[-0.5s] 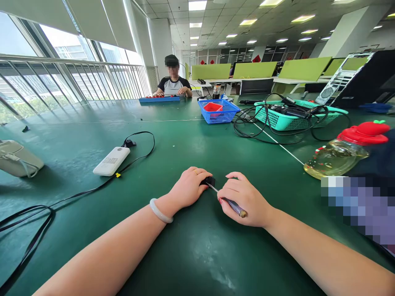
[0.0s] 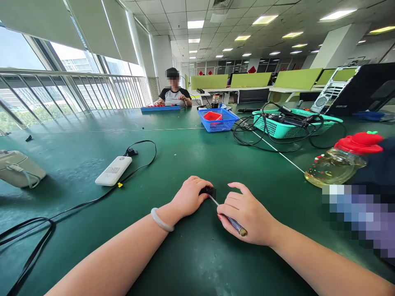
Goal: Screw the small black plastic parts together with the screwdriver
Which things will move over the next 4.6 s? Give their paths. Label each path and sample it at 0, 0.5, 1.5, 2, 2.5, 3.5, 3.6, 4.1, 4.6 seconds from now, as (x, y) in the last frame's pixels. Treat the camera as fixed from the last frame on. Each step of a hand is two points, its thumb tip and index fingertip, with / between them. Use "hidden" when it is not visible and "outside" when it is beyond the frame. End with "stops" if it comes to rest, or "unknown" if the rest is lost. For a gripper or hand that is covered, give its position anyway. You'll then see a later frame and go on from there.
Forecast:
left hand: (207, 194)/(213, 188) (206, 194)/(211, 185) (205, 193)/(210, 183) stops
right hand: (222, 212)/(222, 217) (221, 214)/(220, 219) (232, 217)/(220, 218) (232, 217)/(219, 218) (232, 219)/(222, 221) (229, 215)/(220, 218) (227, 214)/(221, 218) (227, 213)/(220, 216) (219, 211)/(218, 212)

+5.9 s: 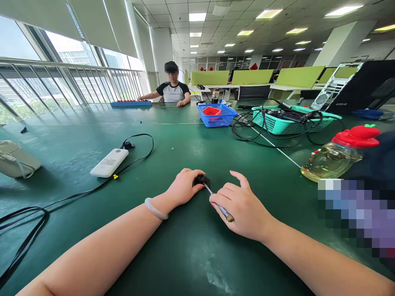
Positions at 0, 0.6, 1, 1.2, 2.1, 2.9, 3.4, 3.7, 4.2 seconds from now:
clear-handled screwdriver: (220, 206) (220, 204) (222, 202) (228, 188) (228, 173) (227, 176) (227, 172) (229, 181) (223, 185)
right hand: (217, 201)/(214, 206) (219, 202)/(214, 205) (217, 199)/(214, 203) (219, 188)/(218, 189) (232, 171)/(235, 162) (236, 164)/(237, 163) (235, 166)/(237, 167) (239, 165)/(239, 164) (228, 185)/(221, 178)

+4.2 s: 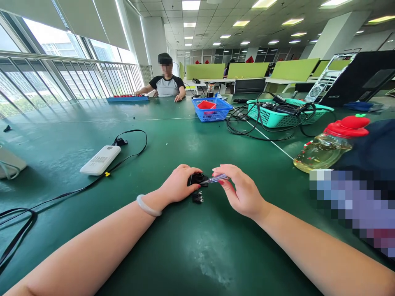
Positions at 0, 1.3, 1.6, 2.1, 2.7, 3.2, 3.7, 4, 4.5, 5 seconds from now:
clear-handled screwdriver: (215, 178) (214, 181) (222, 170) (225, 165) (212, 188) (209, 196) (208, 197) (211, 185) (219, 175) (217, 175)
right hand: (221, 179)/(213, 172) (225, 183)/(208, 179) (229, 169)/(221, 165) (229, 167)/(226, 159) (221, 190)/(209, 190) (206, 198)/(202, 197) (214, 194)/(198, 195) (211, 188)/(204, 180) (226, 176)/(216, 166) (223, 176)/(214, 166)

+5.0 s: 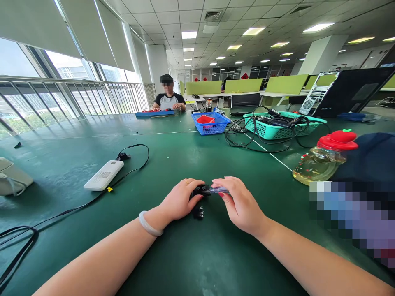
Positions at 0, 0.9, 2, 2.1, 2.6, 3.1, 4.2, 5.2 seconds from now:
clear-handled screwdriver: (217, 190) (228, 192) (230, 204) (229, 201) (227, 198) stops
black plastic housing: (201, 191) (200, 194) hidden hidden (96, 210) (95, 212) (95, 212) (94, 208)
small black insert with metal pins: (199, 213) (199, 213) hidden hidden (78, 221) (73, 225) hidden (74, 214)
left hand: (201, 195)/(206, 185) (194, 186)/(196, 187) (157, 212)/(164, 205) (143, 211)/(150, 203) (93, 215)/(99, 201) unknown
right hand: (223, 191)/(213, 182) (229, 180)/(227, 169) (222, 182)/(218, 175) (222, 181)/(219, 174) stops

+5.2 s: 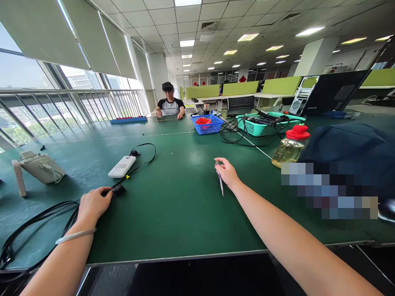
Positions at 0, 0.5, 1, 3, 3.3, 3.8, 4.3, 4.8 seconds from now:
clear-handled screwdriver: (220, 179) (220, 180) (220, 180) (218, 177) (217, 177) (214, 167) (210, 176) (202, 197)
black plastic housing: (118, 190) (117, 191) (117, 190) (182, 177) (197, 177) (194, 177) stops
left hand: (111, 191)/(109, 190) (110, 194)/(109, 191) (115, 185)/(109, 179) (182, 179)/(183, 168) (198, 179)/(200, 169) (196, 182)/(196, 173) (196, 183)/(195, 176) (194, 183)/(195, 176)
right hand: (215, 167)/(214, 161) (215, 166)/(214, 162) (215, 166)/(214, 162) (213, 164)/(214, 160) (211, 165)/(215, 167) (218, 158)/(223, 163) (209, 174)/(212, 178) (193, 197)/(200, 200)

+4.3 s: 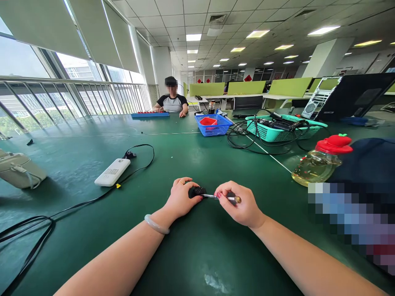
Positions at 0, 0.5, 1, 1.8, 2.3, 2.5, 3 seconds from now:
clear-handled screwdriver: (222, 197) (209, 223) (214, 218) (215, 215) (215, 212) (216, 211) (219, 210)
right hand: (220, 194)/(225, 200) (198, 225)/(206, 226) (204, 217)/(211, 220) (206, 216)/(210, 217) (206, 212)/(211, 216) (208, 211)/(211, 215) (210, 209)/(214, 214)

